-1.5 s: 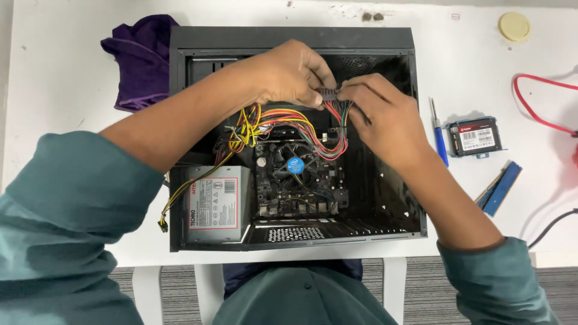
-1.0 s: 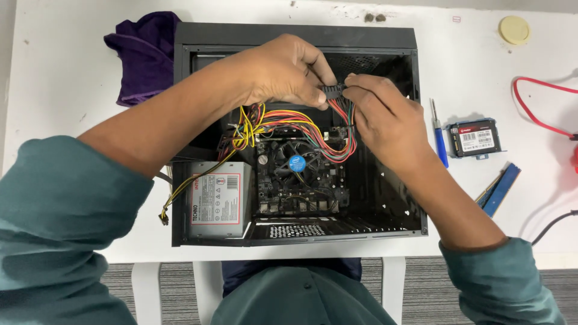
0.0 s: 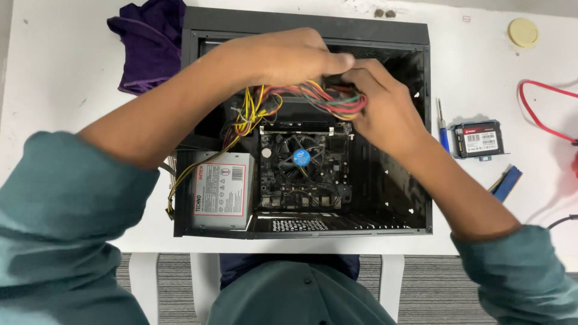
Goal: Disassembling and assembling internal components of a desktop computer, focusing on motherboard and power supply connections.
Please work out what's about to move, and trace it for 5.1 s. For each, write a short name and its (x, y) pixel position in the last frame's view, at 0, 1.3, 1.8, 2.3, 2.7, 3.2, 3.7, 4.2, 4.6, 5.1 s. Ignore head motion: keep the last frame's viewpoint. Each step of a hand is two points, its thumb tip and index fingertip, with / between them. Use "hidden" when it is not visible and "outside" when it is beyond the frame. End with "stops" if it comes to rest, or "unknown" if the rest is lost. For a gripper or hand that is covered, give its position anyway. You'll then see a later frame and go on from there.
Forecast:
multicoloured power supply cable bundle: (298, 93) (318, 106) (319, 107) (319, 110) (320, 113) (319, 116) (320, 115) (320, 121) (321, 121) (266, 70)
left hand: (347, 70)/(323, 91) (298, 87)/(305, 78) (296, 88)/(306, 77) (298, 86)/(307, 77) (302, 88)/(309, 80) (302, 89)/(310, 82) (301, 97)/(310, 86) (305, 101)/(312, 88) (306, 100)/(312, 90) (320, 122)/(317, 105)
right hand: (350, 108)/(345, 77) (326, 126)/(337, 106) (325, 126)/(332, 108) (326, 127)/(334, 110) (328, 124)/(333, 108) (334, 124)/(329, 102) (331, 123)/(330, 101) (332, 126)/(330, 108) (335, 127)/(331, 108) (324, 124)/(328, 105)

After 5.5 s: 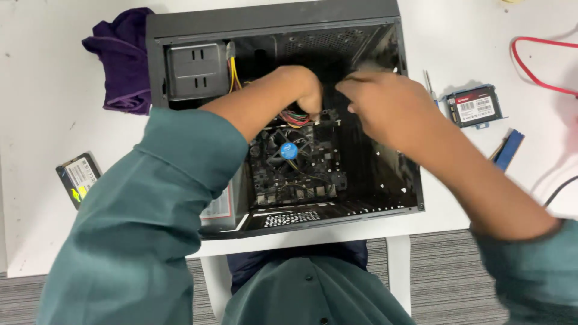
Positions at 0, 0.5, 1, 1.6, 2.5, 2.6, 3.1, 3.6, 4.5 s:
multicoloured power supply cable bundle: (294, 116) (285, 115) (284, 113) (244, 91) (247, 94) stops
left hand: (316, 120)/(308, 106) (305, 120)/(295, 112) (309, 117)/(295, 109) (309, 128)/(310, 111) (309, 109)/(312, 101) (306, 115)/(311, 105) (303, 123)/(306, 115) (305, 123)/(308, 116) (312, 116)/(317, 108)
right hand: (358, 112)/(343, 91) (368, 131)/(364, 110) (371, 129)/(367, 110) (374, 127)/(368, 109) stops

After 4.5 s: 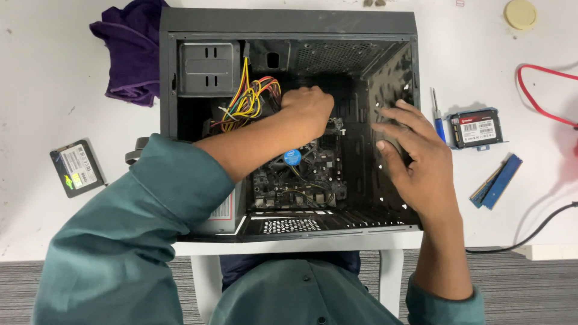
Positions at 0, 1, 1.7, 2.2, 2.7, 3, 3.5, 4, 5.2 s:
multicoloured power supply cable bundle: (250, 97) (250, 101) (253, 99) (244, 64) (258, 103) (256, 128) (247, 148) (231, 180) (259, 177)
left hand: (313, 123)/(319, 115) (319, 115)/(325, 109) (318, 115)/(324, 106) (307, 140)/(307, 106) (193, 220)/(164, 195) (169, 208)/(158, 205) (228, 249)/(217, 234) (245, 203)/(247, 206) (262, 169)/(257, 115)
right hand: (381, 145)/(376, 125) (381, 144)/(378, 126) (383, 144)/(378, 126) (383, 144)/(382, 115) (293, 132)/(293, 75) (304, 127)/(295, 111) (297, 121)/(284, 85) (301, 199)/(292, 171) (307, 216)/(286, 196)

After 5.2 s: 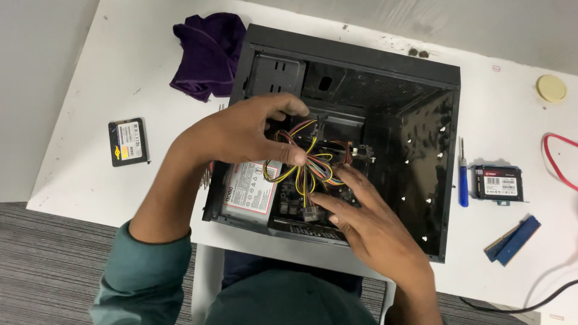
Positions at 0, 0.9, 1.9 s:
flat black ribbon cable: (211, 132) (211, 132) (199, 147)
left hand: (303, 165)/(303, 120) (291, 231)/(285, 160) (194, 176)/(189, 161)

